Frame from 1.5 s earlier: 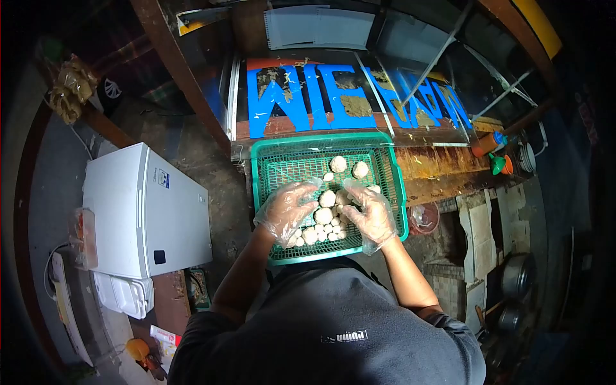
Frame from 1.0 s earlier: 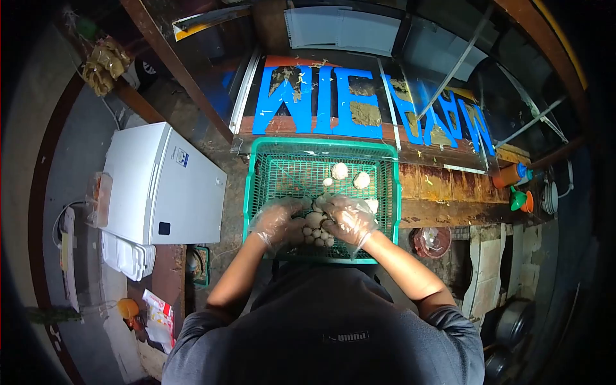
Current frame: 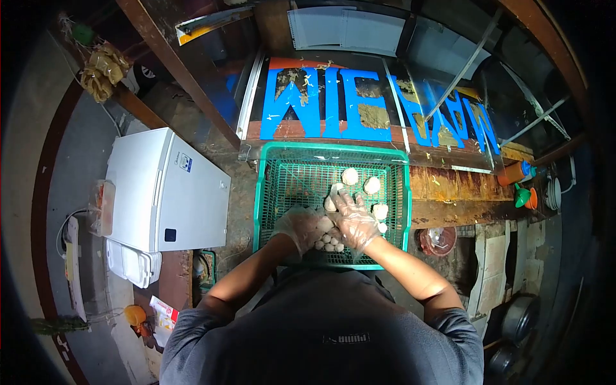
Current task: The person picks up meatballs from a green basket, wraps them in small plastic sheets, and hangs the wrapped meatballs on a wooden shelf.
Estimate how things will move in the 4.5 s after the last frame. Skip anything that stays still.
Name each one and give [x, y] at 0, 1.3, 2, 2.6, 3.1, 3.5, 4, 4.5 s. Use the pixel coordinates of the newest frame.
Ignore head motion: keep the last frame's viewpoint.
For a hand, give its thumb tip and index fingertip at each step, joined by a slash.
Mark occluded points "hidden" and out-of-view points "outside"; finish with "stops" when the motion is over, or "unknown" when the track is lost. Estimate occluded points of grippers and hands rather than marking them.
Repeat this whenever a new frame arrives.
large pale meatball: [324, 223] [323, 221] [333, 216] [335, 226] [336, 221] [338, 221] [335, 221] [335, 230]
left hand: [323, 237]/[321, 225] [321, 230]/[325, 216] [321, 226]/[328, 203] [319, 237]/[328, 222] [321, 228]/[334, 215] [324, 235]/[330, 225] [318, 231]/[324, 218] [327, 249]/[332, 239]
right hand: [333, 231]/[330, 208] [325, 230]/[327, 209] [333, 230]/[337, 204] [339, 242]/[341, 214] [340, 232]/[340, 212] [344, 227]/[342, 211] [340, 235]/[338, 211] [332, 247]/[338, 219]

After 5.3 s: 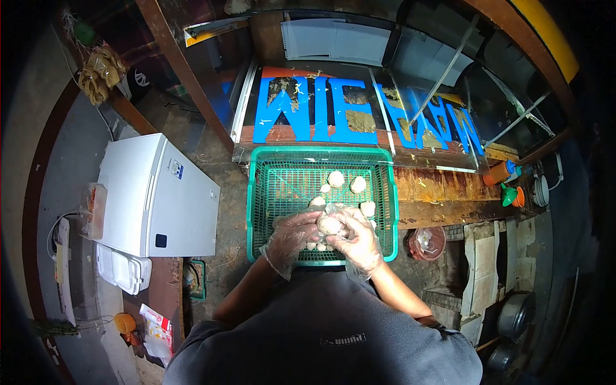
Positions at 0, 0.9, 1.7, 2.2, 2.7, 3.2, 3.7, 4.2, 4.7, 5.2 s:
large pale meatball: [330, 224] [332, 221] [330, 220] [324, 218] [336, 210] [376, 144] [403, 69] [401, 25] [407, 20] hidden
left hand: [311, 235]/[320, 227] [319, 242]/[323, 228] [314, 231]/[320, 219] [313, 233]/[321, 218] [323, 213]/[328, 201] [367, 155]/[365, 136] [396, 75]/[391, 63] [399, 30]/[391, 19] [399, 25]/[399, 24] [405, 32]/[398, 18]
right hand: [329, 240]/[334, 216] [331, 233]/[338, 207] [343, 214]/[334, 207] [336, 223]/[331, 211] [340, 226]/[344, 201] [382, 162]/[388, 139] [401, 84]/[414, 66] [402, 36]/[410, 27] [408, 29]/[416, 20] [413, 40]/[421, 26]

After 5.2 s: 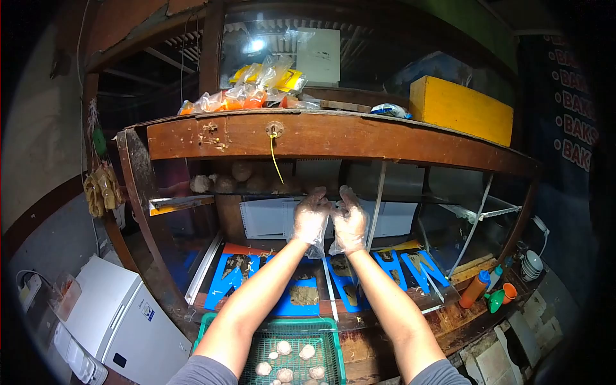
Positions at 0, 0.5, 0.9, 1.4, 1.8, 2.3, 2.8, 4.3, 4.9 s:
large pale meatball: [284, 347] [284, 347] [284, 347] [284, 347] [284, 347] [284, 347] [284, 347] [268, 354] [258, 368]
left hand: [328, 203]/[323, 190] [324, 231]/[318, 210] [279, 317]/[277, 296] [243, 368]/[242, 356] [249, 373]/[253, 360] [250, 371]/[255, 357] [267, 356]/[269, 344] [261, 356]/[268, 351] [243, 373]/[254, 360]
right hand: [334, 209]/[341, 192] [334, 240]/[345, 209] [327, 311]/[332, 281] [305, 362]/[308, 348] [288, 377]/[292, 361] [287, 379]/[290, 361] [287, 360]/[290, 340] [263, 364]/[272, 340] [262, 379]/[267, 362]

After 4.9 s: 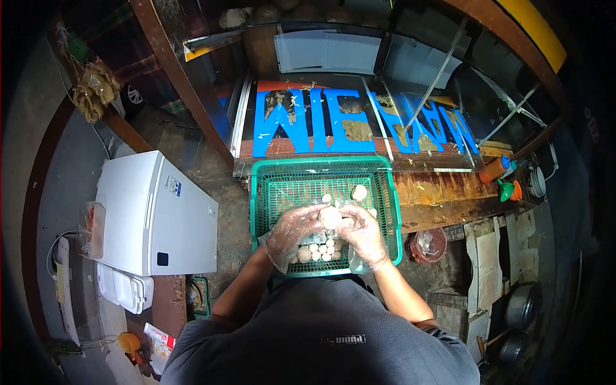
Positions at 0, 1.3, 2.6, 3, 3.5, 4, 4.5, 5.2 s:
large pale meatball: [330, 218] [322, 232] [325, 230] [324, 227] [325, 228] [322, 230] [360, 203] [404, 97]
left hand: [318, 227]/[325, 209] [306, 232]/[313, 223] [311, 233]/[314, 224] [311, 234]/[314, 225] [311, 234]/[312, 221] [308, 234]/[315, 225] [347, 208]/[347, 195] [396, 106]/[392, 95]
right hand: [337, 231]/[340, 209] [329, 248]/[331, 226] [338, 225]/[327, 220] [333, 235]/[331, 216] [329, 240]/[331, 219] [327, 243]/[330, 223] [364, 221]/[371, 199] [405, 111]/[412, 95]

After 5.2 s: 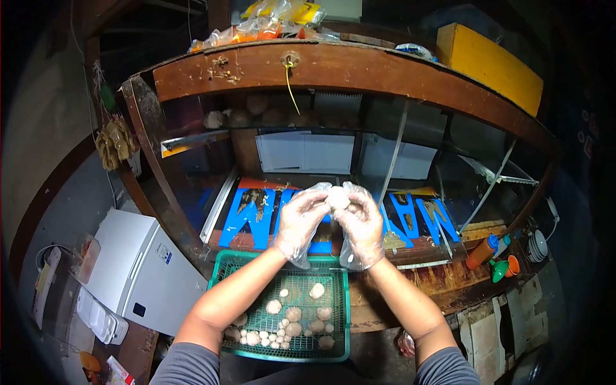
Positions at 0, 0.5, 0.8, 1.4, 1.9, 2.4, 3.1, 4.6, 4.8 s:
large pale meatball: [338, 198] [343, 149] [348, 132] [351, 124] hidden hidden hidden hidden hidden
left hand: [328, 208]/[327, 197] [336, 157]/[335, 147] [342, 138]/[340, 126] [345, 131]/[347, 123] [354, 141]/[353, 123] [306, 236]/[310, 210] [258, 313]/[259, 300] [285, 319]/[286, 313] [289, 318]/[290, 313]
right hand: [336, 213]/[346, 195] [338, 162]/[349, 147] [346, 140]/[354, 129] [350, 134]/[354, 122] [354, 148]/[365, 129] [342, 256]/[347, 225] [300, 314]/[302, 295] [296, 318]/[295, 299] [292, 317]/[292, 298]

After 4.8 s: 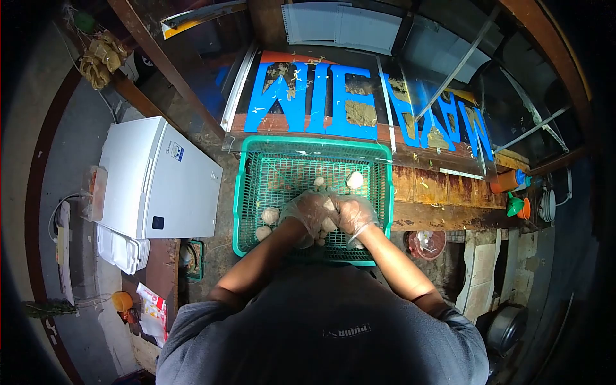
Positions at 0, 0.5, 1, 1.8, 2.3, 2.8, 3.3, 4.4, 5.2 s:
large pale meatball: [329, 204] [329, 205] [331, 200] [333, 218] [334, 222] [338, 222] [331, 219] [345, 170] [402, 67]
left hand: [327, 213]/[327, 206] [331, 213]/[336, 200] [328, 210]/[331, 194] [325, 229]/[335, 216] [324, 234]/[330, 222] [318, 226]/[326, 223] [317, 223]/[326, 219] [331, 184]/[334, 160] [388, 83]/[392, 57]
right hand: [331, 213]/[331, 190] [329, 212]/[330, 198] [328, 212]/[332, 187] [330, 235]/[339, 204] [328, 239]/[338, 209] [330, 235]/[341, 213] [328, 237]/[336, 212] [351, 194]/[362, 168] [398, 89]/[419, 62]

